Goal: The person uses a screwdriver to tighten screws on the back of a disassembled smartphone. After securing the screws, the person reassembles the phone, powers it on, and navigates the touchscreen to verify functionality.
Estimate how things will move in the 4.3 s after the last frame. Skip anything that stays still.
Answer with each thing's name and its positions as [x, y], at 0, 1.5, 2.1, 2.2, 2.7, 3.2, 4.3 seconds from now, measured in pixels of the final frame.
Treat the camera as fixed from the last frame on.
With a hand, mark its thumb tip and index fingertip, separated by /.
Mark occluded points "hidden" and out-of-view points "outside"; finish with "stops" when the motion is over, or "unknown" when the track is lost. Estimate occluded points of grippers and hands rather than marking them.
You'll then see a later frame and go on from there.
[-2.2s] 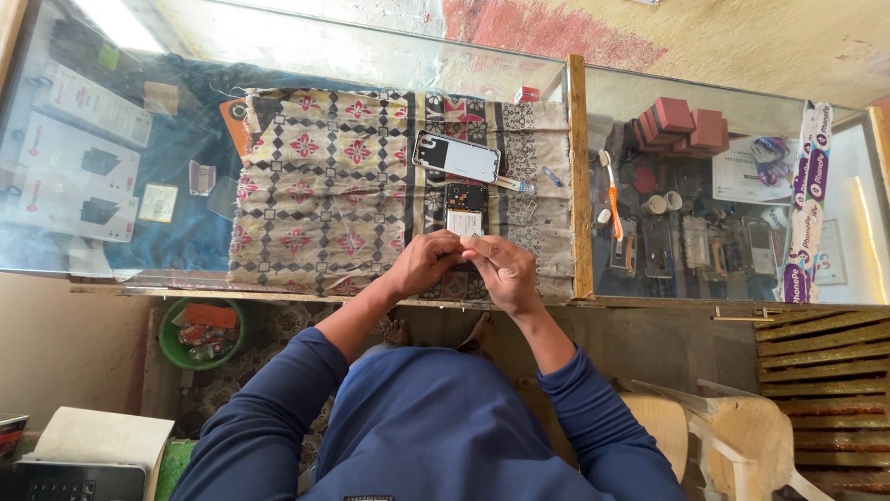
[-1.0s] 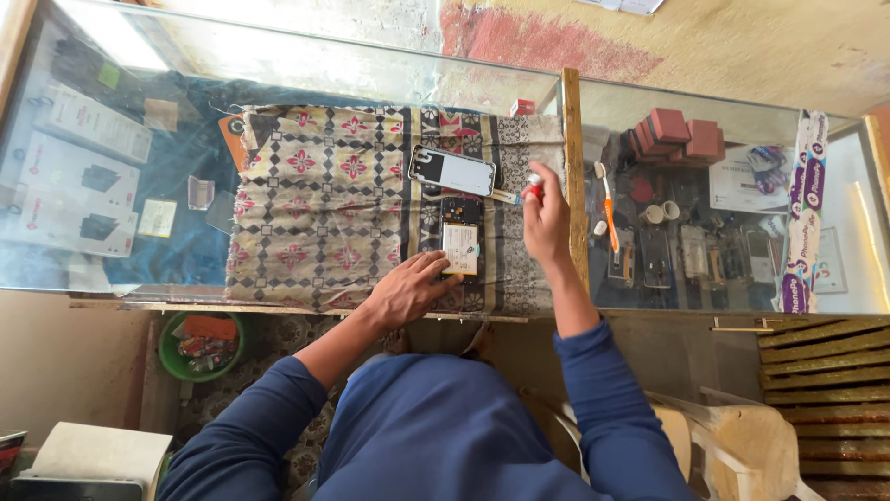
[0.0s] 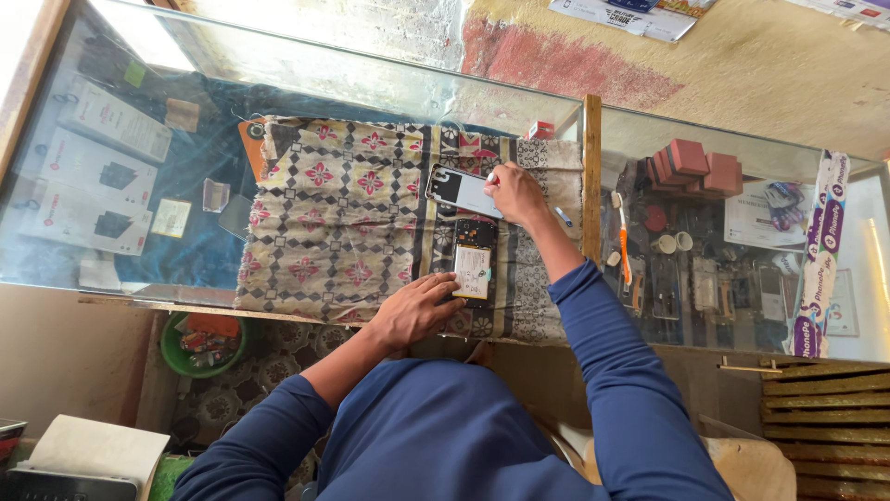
red and white screwdriver: [492, 180] [490, 298] [536, 275] [525, 280] [502, 286] [501, 288] [478, 293]
left hand: [446, 319]/[462, 299] [438, 302]/[451, 293] [451, 323]/[467, 306] [449, 324]/[467, 305] [447, 328]/[469, 304] [448, 325]/[468, 305] [464, 296]/[472, 287]
right hand: [480, 185]/[488, 184] [474, 306]/[479, 278] [536, 272]/[552, 236] [528, 273]/[545, 246] [506, 281]/[517, 262] [503, 283]/[514, 265] [481, 295]/[480, 278]

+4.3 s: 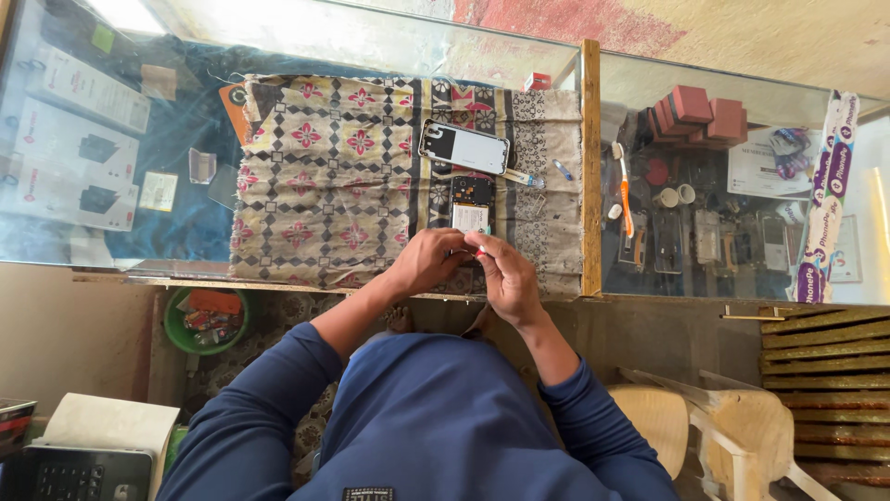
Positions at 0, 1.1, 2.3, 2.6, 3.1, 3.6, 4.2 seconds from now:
red and white screwdriver: [477, 253] hidden [495, 250] [565, 179] [510, 147] [513, 144] [503, 142]
left hand: [463, 259]/[472, 249] [452, 274]/[460, 258] [450, 279]/[470, 257] [448, 285]/[474, 262] stops
right hand: [480, 255]/[479, 238] [473, 256]/[477, 239] [492, 248]/[502, 231] [555, 181]/[561, 156] [499, 143]/[497, 138] [501, 145]/[500, 142] [487, 143]/[492, 143]

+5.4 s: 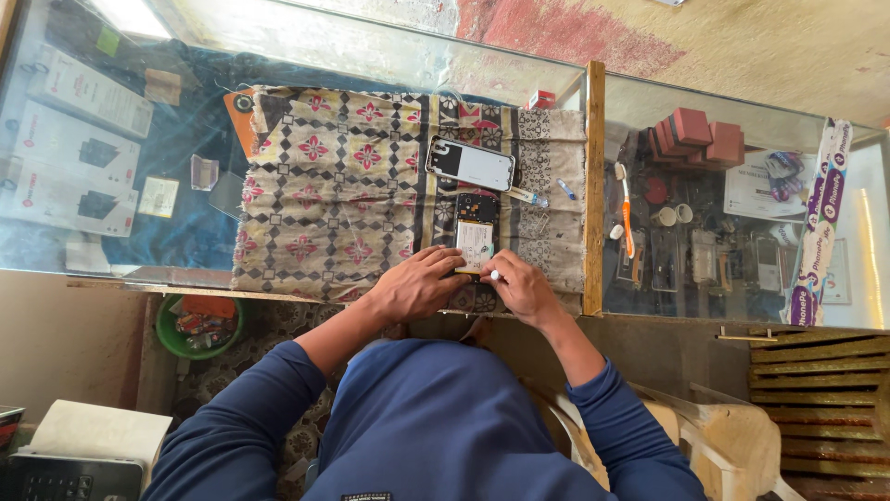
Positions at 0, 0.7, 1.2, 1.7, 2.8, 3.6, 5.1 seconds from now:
red and white screwdriver: [491, 277] [541, 241] [513, 258] [509, 260] hidden hidden [488, 269]
right hand: [485, 280]/[486, 271] [531, 245]/[536, 213] [519, 254]/[530, 234] [516, 255]/[526, 238] [482, 269]/[486, 251] [476, 260]/[481, 248] [486, 270]/[489, 255]

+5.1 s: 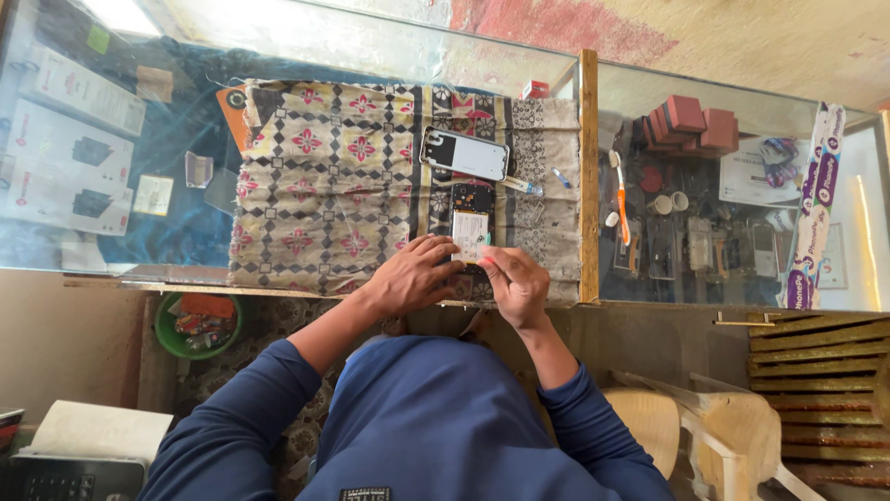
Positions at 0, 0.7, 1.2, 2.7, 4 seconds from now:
red and white screwdriver: [485, 259] [505, 149] [497, 143] [498, 268] [512, 248]
left hand: [452, 291]/[462, 263] [455, 302]/[469, 266] [454, 301]/[468, 266] [451, 299]/[461, 263] [461, 305]/[480, 271]
right hand: [483, 261]/[485, 245] [490, 145]/[494, 143] [487, 144]/[494, 145] [491, 272]/[492, 262] [522, 239]/[532, 223]

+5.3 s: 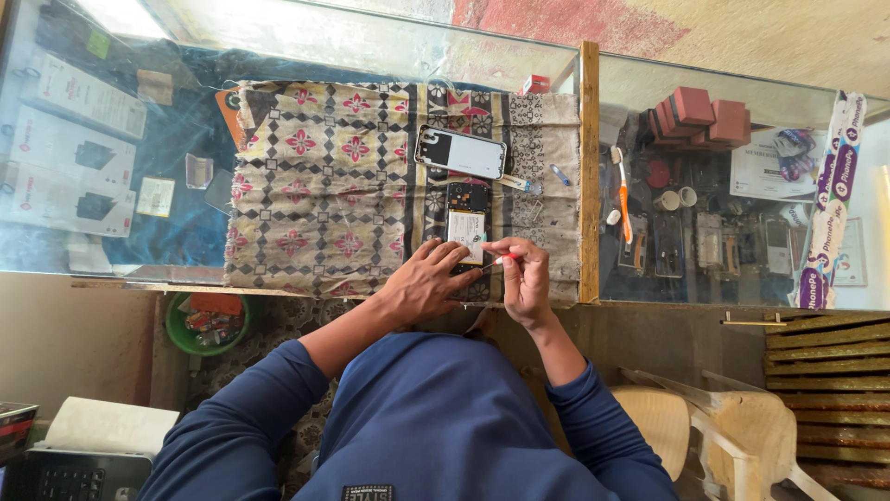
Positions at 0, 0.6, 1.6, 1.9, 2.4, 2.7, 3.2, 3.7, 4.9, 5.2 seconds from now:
red and white screwdriver: [503, 259] [500, 261] [492, 260] [489, 260] [492, 259] [494, 258] [488, 265] [484, 265] [529, 229] [527, 244]
left hand: [459, 309]/[481, 269] [459, 308]/[481, 268] [441, 283]/[449, 261] [439, 280]/[449, 260] [439, 279]/[449, 260] [441, 281]/[451, 261] [441, 282]/[451, 262] [441, 281]/[452, 261] [463, 302]/[475, 264] [474, 264]/[457, 238]
right hand: [507, 259]/[512, 249] [502, 261]/[506, 251] [485, 264]/[484, 249] [496, 262]/[495, 243] [487, 257]/[489, 244] [498, 259]/[502, 236] [494, 263]/[497, 246] [492, 263]/[492, 247] [506, 233]/[524, 195] [491, 170]/[499, 136]

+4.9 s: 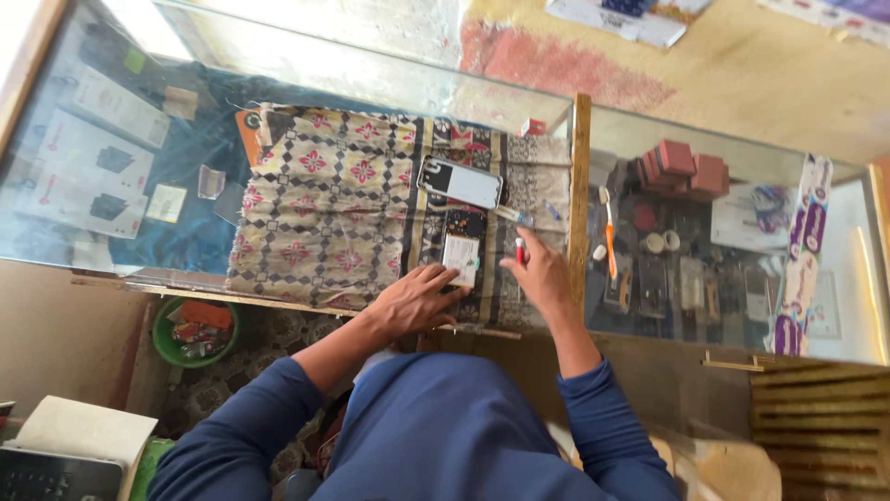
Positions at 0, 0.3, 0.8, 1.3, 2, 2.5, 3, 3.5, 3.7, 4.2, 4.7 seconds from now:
opened smartphone with exposed battery: [462, 253] [462, 253] [462, 253] [462, 253] [460, 247] [460, 250] [422, 245] [430, 237] [435, 242] [448, 249] [468, 253]
phone back cover: [460, 182] [460, 182] [457, 185] [458, 185] [463, 178] [467, 179] [485, 170] stops
left hand: [453, 326]/[467, 289] [466, 290]/[451, 263] [458, 287]/[429, 263] [474, 277]/[436, 240] [465, 273]/[424, 244] [453, 253]/[433, 248] [412, 245]/[404, 244] [418, 244]/[416, 230] [422, 249]/[421, 232] [435, 258]/[435, 241] [457, 270]/[448, 244]
right hand: [498, 262]/[518, 227] [487, 202]/[497, 171] [461, 211]/[475, 157] [466, 205]/[474, 157] [475, 179]/[474, 169] [482, 183]/[482, 179] [491, 177]/[495, 153] [433, 179]/[439, 178] [439, 175]/[444, 177] [483, 188]/[483, 190] [493, 219]/[496, 214]

